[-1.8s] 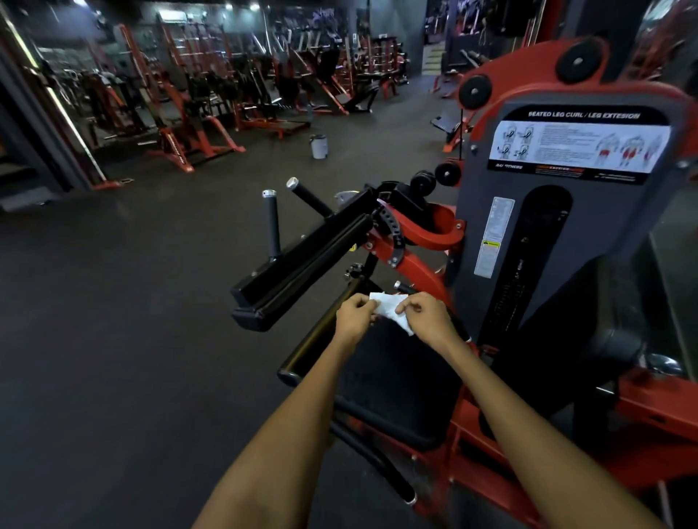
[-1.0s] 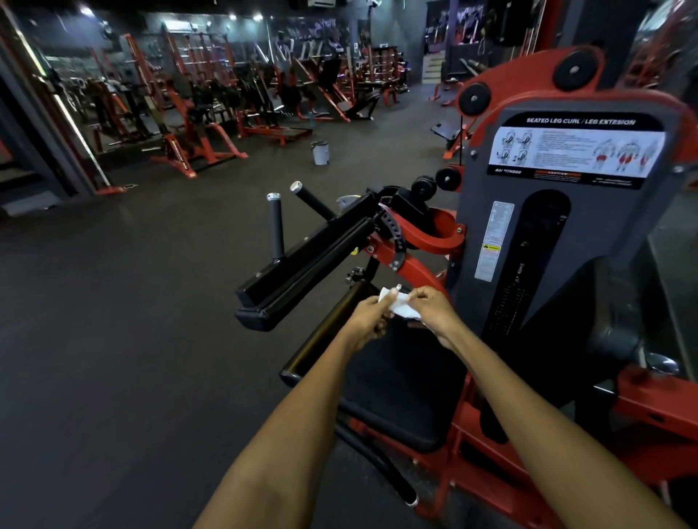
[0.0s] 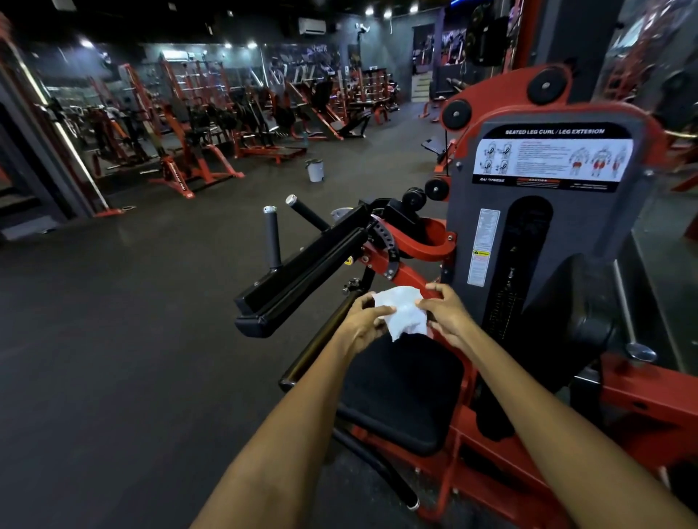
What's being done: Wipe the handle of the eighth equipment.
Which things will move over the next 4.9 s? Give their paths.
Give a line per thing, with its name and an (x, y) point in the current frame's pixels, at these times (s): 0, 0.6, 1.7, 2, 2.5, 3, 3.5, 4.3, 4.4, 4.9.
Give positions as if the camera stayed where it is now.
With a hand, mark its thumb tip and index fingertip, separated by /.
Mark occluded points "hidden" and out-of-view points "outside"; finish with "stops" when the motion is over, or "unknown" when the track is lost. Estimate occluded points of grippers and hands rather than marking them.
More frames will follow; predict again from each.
white wet wipe: (402, 311) (407, 310) (409, 304) (406, 303) (400, 293) (356, 300) (298, 347) (59, 391) (22, 405) outside
left hand: (395, 313)/(384, 301) (397, 315)/(397, 302) (401, 306)/(399, 289) (397, 300)/(397, 289) (375, 285)/(370, 292) (318, 316)/(305, 313) (274, 370)/(258, 380) (31, 413)/(11, 433) outside outside
right hand: (417, 305)/(421, 288) (417, 314)/(418, 297) (409, 299)/(410, 293) (411, 305)/(408, 299) (406, 290)/(402, 292) (366, 296)/(359, 305) (305, 342)/(298, 350) (65, 383)/(59, 396) (31, 393)/(23, 408) outside

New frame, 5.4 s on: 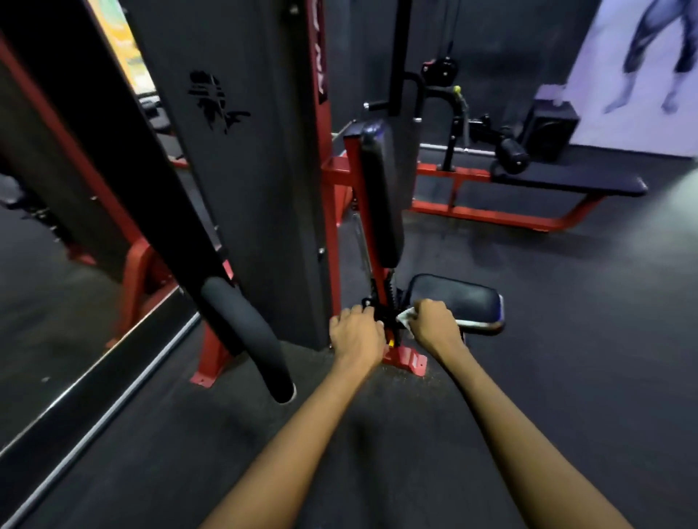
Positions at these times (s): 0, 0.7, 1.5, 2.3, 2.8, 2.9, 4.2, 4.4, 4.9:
white wet wipe: (406, 317) (365, 300) (217, 301) (188, 291) (207, 292) (233, 285) (231, 316) (249, 325) (255, 343)
left hand: (378, 319)/(370, 311) (372, 312)/(361, 285) (185, 210)/(165, 140) (173, 211)/(159, 157) (173, 215)/(154, 158) (179, 216)/(156, 158) (189, 219)/(112, 178) (186, 222)/(110, 182) (183, 224)/(112, 183)
right hand: (416, 317)/(416, 321) (369, 299)/(364, 302) (243, 313)/(210, 297) (201, 315)/(200, 318) (223, 299)/(197, 285) (250, 297)/(225, 288) (248, 332)/(224, 305) (264, 327)/(240, 309) (270, 369)/(253, 366)

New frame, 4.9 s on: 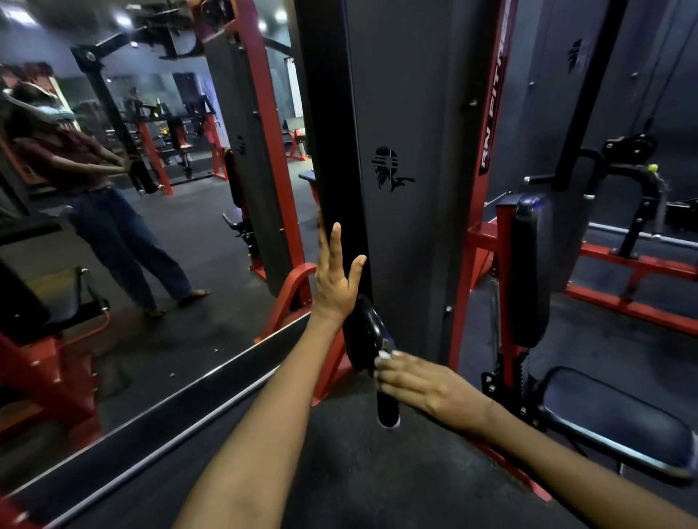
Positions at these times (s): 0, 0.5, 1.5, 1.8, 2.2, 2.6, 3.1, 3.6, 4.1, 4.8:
white wet wipe: (384, 358) (393, 383) (404, 442) (397, 377) (382, 358) (397, 402) (392, 346) (362, 406) (385, 441) (415, 365)
left hand: (360, 251)/(332, 217) (363, 253)/(334, 220) (360, 256)/(331, 223) (357, 255)/(329, 223) (355, 254)/(329, 222) (355, 257)/(329, 224) (352, 257)/(325, 226) (349, 259)/(322, 228) (347, 259)/(322, 228) (332, 374)/(313, 351)
right hand: (391, 383)/(377, 377) (404, 401)/(385, 393) (396, 445)/(392, 444) (390, 393)/(389, 386) (392, 357)/(391, 349) (395, 413)/(391, 405) (385, 361)/(372, 354) (370, 397)/(361, 404) (388, 425)/(384, 434) (434, 375)/(410, 370)

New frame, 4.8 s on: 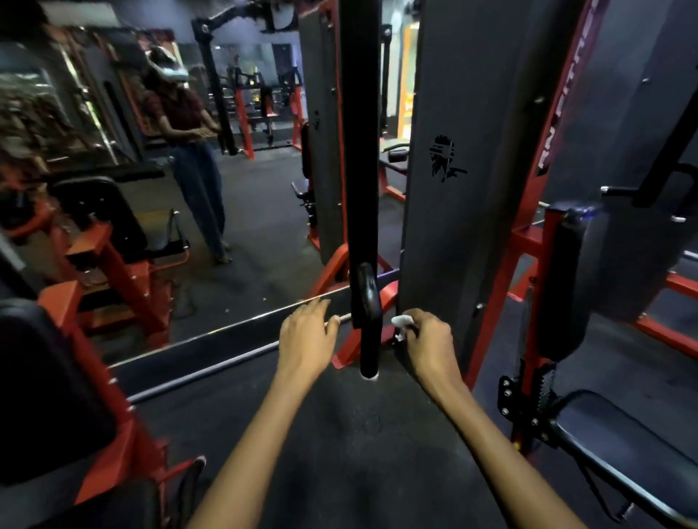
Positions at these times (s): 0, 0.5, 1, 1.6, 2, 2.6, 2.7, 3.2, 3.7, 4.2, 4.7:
white wet wipe: (401, 323) (349, 362) (298, 309) (298, 239) (333, 214) (345, 233) (348, 238) (340, 276) (333, 278) (358, 271) (358, 270)
left hand: (333, 315)/(325, 295) (294, 387)/(279, 364) (261, 312)/(254, 295) (281, 242)/(281, 232) (315, 213)/(321, 205) (336, 221)/(356, 220) (339, 230)/(360, 236) (364, 252)/(383, 257) (353, 228)/(356, 196) (348, 233)/(356, 198) (352, 246)/(358, 205)
right hand: (415, 334)/(395, 326) (356, 369)/(344, 361) (301, 312)/(302, 311) (299, 239)/(298, 240) (334, 211)/(335, 216) (342, 231)/(351, 233) (344, 237)/(352, 240) (335, 277)/(344, 275) (329, 278)/(334, 278) (354, 264)/(362, 278) (357, 267)/(363, 273)

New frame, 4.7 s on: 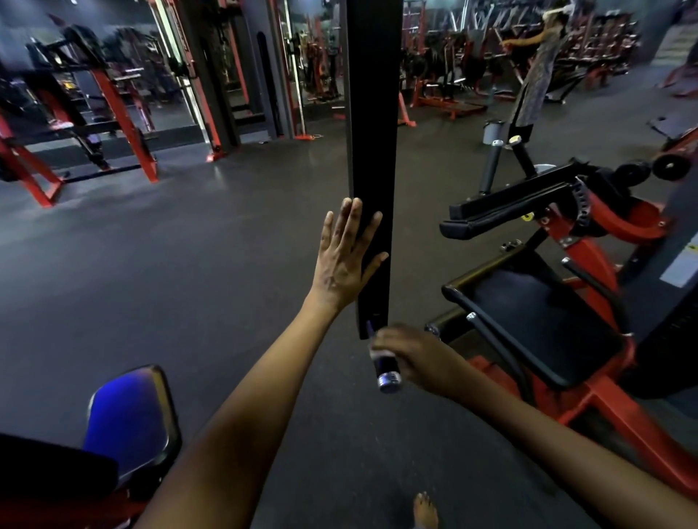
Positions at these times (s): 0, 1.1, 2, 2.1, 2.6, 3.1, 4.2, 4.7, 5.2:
white wet wipe: (381, 353) (384, 332) (388, 353) (381, 373) (374, 375) (352, 347) (387, 400) (397, 370) (386, 359)
left hand: (383, 246)/(375, 205) (375, 245)/(368, 206) (371, 245)/(363, 208) (371, 245)/(362, 208) (368, 246)/(361, 208) (367, 244)/(359, 207) (388, 245)/(368, 210) (384, 246)/(365, 210) (376, 246)/(359, 211)
right hand: (384, 361)/(373, 359) (380, 336)/(382, 356) (384, 359)/(383, 367) (376, 377)/(379, 371) (376, 368)/(362, 353) (370, 363)/(367, 364) (387, 388)/(379, 396) (398, 359)/(397, 367) (398, 364)/(382, 351)

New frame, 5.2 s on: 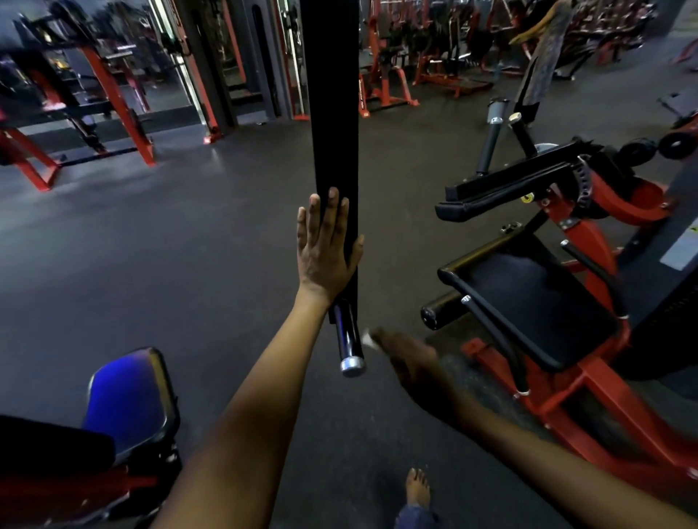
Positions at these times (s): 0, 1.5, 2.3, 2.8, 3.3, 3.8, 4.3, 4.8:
white wet wipe: (370, 340) (452, 234) (445, 203) (370, 163) (282, 147) (166, 165) (38, 188) outside
left hand: (358, 226)/(338, 189) (425, 229)/(422, 192) (425, 221)/(406, 215) (356, 173)/(336, 170) (275, 157)/(258, 158) (159, 176)/(144, 183) (36, 194)/(17, 204) outside
right hand: (381, 345)/(366, 332) (461, 238)/(443, 235) (453, 201)/(441, 208) (375, 160)/(368, 169) (286, 142)/(283, 153) (165, 161)/(173, 169) (36, 185)/(44, 190) outside

